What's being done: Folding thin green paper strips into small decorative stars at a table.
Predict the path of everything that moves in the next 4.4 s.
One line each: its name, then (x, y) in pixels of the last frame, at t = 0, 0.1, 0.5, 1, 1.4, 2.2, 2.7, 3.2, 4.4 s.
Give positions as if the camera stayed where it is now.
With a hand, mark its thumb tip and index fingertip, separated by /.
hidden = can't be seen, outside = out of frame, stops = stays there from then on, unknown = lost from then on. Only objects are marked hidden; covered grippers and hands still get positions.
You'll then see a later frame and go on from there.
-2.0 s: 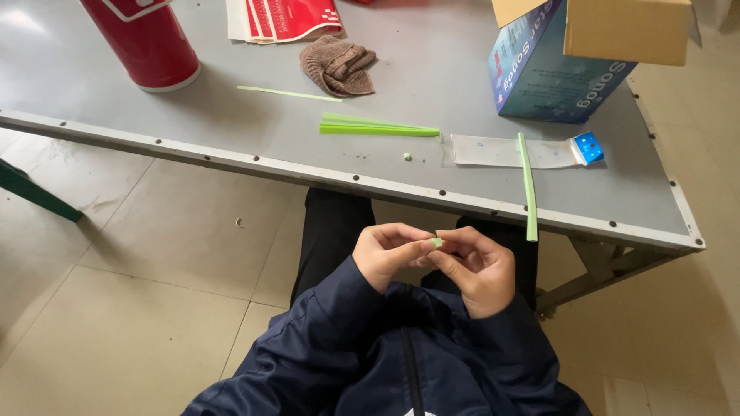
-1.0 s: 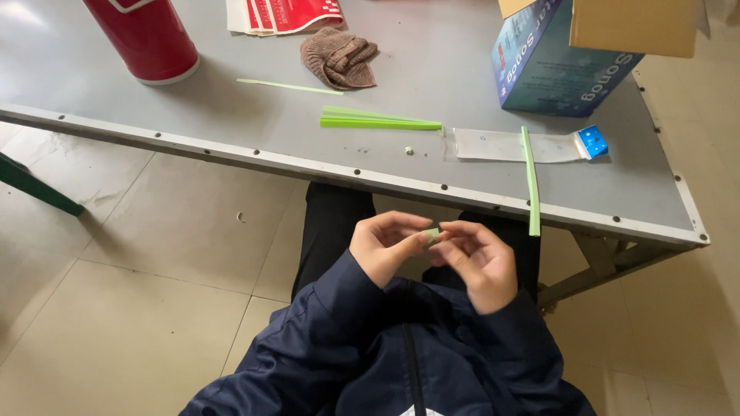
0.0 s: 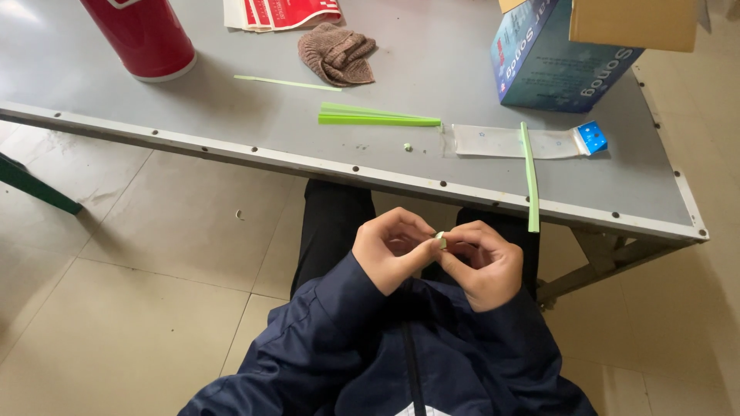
small pale green paper star: (441, 239) (442, 242) (440, 241) (439, 242) (437, 242) (441, 250) (436, 259) (440, 258) (443, 254)
left hand: (443, 246)/(433, 234) (440, 243)/(434, 232) (432, 239)/(431, 236) (422, 241)/(424, 248) (419, 243)/(422, 247) (436, 250)/(437, 243) (434, 267)/(432, 248) (434, 261)/(432, 251) (436, 259)/(438, 253)
right hand: (433, 254)/(444, 237) (432, 254)/(442, 237) (433, 251)/(444, 235) (430, 253)/(444, 234) (432, 252)/(443, 233) (429, 262)/(441, 240) (426, 274)/(437, 250) (428, 270)/(439, 250) (432, 267)/(442, 245)

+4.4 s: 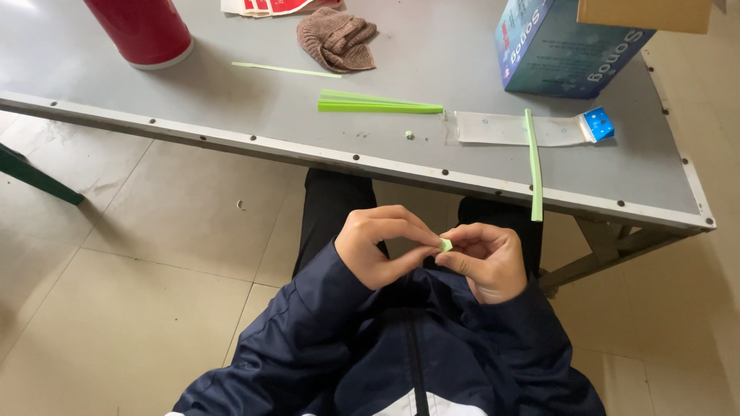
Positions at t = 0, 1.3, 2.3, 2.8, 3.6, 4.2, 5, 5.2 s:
left hand: (439, 251)/(440, 244) (443, 248)/(448, 242) (436, 242)/(433, 227) (435, 245)/(439, 230) (443, 261)/(439, 241) (439, 259)/(440, 237) (437, 264)/(440, 243) (441, 267)/(438, 235)
right hand: (434, 259)/(445, 236) (433, 255)/(447, 233) (446, 238)/(442, 237) (445, 242)/(443, 243) (447, 248)/(444, 247) (440, 246)/(439, 247) stops

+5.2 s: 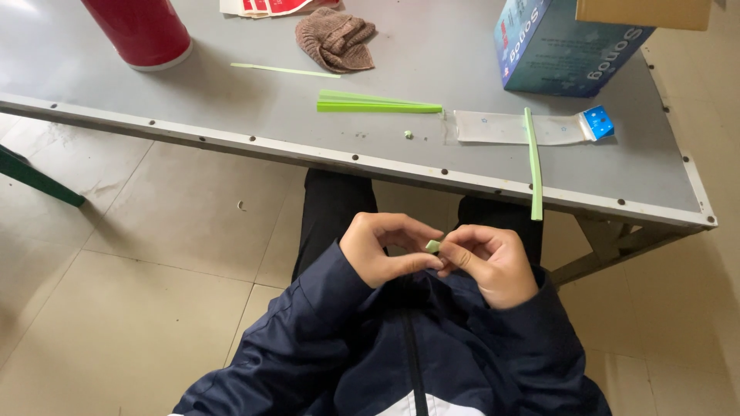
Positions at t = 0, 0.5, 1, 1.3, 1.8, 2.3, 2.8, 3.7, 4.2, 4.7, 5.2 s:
small pale green paper star: (432, 246) (433, 244) (433, 238) (434, 238) (436, 236) (434, 237) (432, 235) (431, 229) (421, 221) (412, 213) (414, 219)
left hand: (439, 266)/(436, 234) (434, 252)/(433, 237) (435, 243)/(434, 229) (433, 242)/(432, 228) (435, 239)/(434, 228) (436, 245)/(434, 230) (435, 243)/(433, 230) (435, 231)/(436, 219) (427, 222)/(429, 216) (411, 213)/(409, 206) (414, 219)/(415, 213)
right hand: (440, 245)/(440, 250) (436, 242)/(436, 249) (437, 238)/(433, 240) (437, 238)/(435, 242) (439, 232)/(437, 237) (439, 233)/(437, 239) (438, 235)/(435, 236) (438, 232)/(435, 228) (452, 217)/(449, 214) (439, 210)/(444, 189) (408, 228)/(412, 211)

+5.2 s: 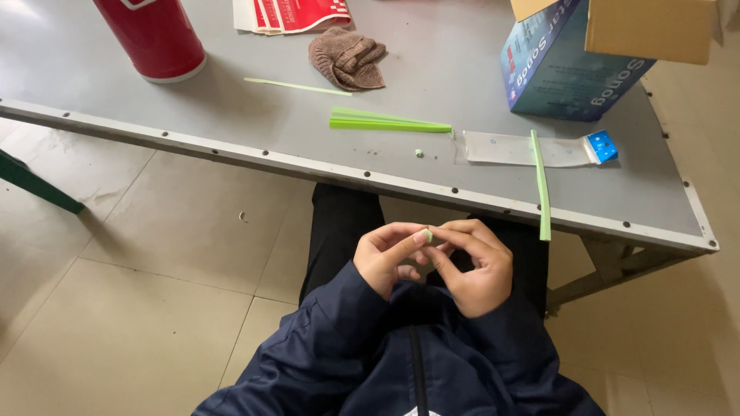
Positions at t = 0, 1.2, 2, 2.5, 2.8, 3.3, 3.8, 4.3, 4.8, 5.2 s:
small pale green paper star: (428, 236) (443, 255) (443, 262) (442, 263) (446, 277) (450, 273) (448, 273) (444, 273) (454, 272) (450, 275)
left hand: (427, 236)/(427, 229) (433, 253)/(432, 250) (434, 259)/(432, 261) (432, 263)/(430, 266) (437, 275)/(435, 274) (442, 274)/(439, 272) (438, 270)/(436, 273) (437, 273)/(433, 274) (441, 274)/(439, 272) (443, 277)/(440, 273)
right hand: (423, 244)/(428, 228) (436, 262)/(446, 252) (435, 267)/(445, 256) (433, 271)/(441, 258) (438, 288)/(439, 260) (446, 285)/(450, 264) (440, 284)/(447, 268) (436, 283)/(442, 268) (443, 287)/(451, 262) (435, 290)/(445, 266)

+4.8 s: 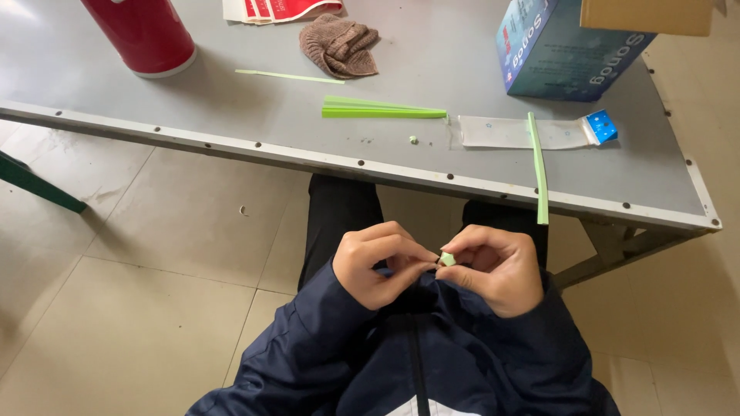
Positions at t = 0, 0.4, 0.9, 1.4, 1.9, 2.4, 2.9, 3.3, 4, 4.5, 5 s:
small pale green paper star: (447, 259) (443, 262) (439, 257) (442, 262) (448, 260) (446, 262) (446, 260) (447, 257) hidden hidden (380, 131)
bundle of pale green paper strips: (540, 168) (540, 168) (540, 168) (540, 168) (540, 168) (540, 168) (540, 168) (540, 168) (541, 153) (530, 158) (505, 175)
left hand: (433, 261)/(431, 260) (435, 264)/(432, 261) (432, 258)/(428, 256) (434, 264)/(429, 262) (439, 263)/(435, 260) (435, 261)/(434, 263) (436, 260)/(433, 261) (426, 248)/(425, 245) (397, 165)/(396, 156) (381, 138)/(381, 119) (498, 200)/(487, 193)
right hand: (437, 275)/(445, 249) (430, 278)/(439, 253) (427, 273)/(437, 251) (443, 276)/(440, 253) (441, 274)/(445, 252) (439, 274)/(445, 257) (435, 273)/(442, 256) (438, 271)/(447, 251) (518, 191)/(541, 169) (537, 202)/(548, 194) (500, 199)/(500, 192)

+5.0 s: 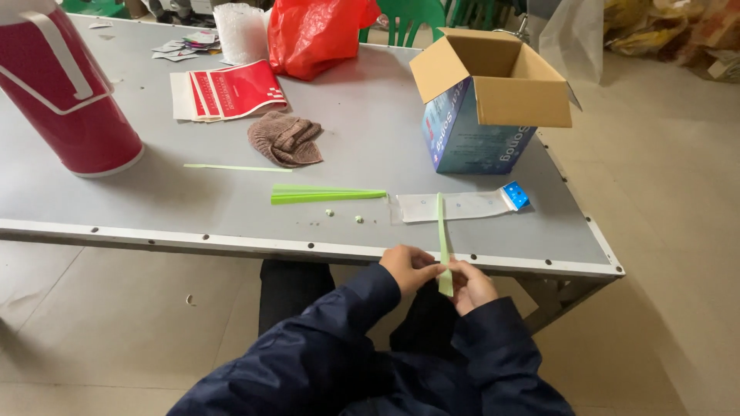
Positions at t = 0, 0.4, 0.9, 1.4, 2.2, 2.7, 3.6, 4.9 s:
bundle of pale green paper strips: (443, 245) (434, 254) (446, 264) (440, 249) (484, 234) (494, 205) (500, 223) (500, 223)
single pale green paper strip: hidden hidden (415, 235) (354, 181) (336, 199) (355, 240) (387, 229) (355, 271)
left hand: (441, 268)/(431, 261) (434, 277)/(424, 274) (406, 243)/(406, 252) (307, 151)/(322, 156) (318, 188)/(329, 192) (360, 226)/(370, 237) (306, 232)/(343, 226) (364, 282)/(375, 265)
right hand: (445, 265)/(444, 258) (433, 263)/(431, 262) (440, 265)/(438, 272) (466, 281)/(457, 286) (504, 241)/(506, 243) (490, 227)/(512, 196) (402, 273)/(393, 292) (390, 291)/(391, 284)

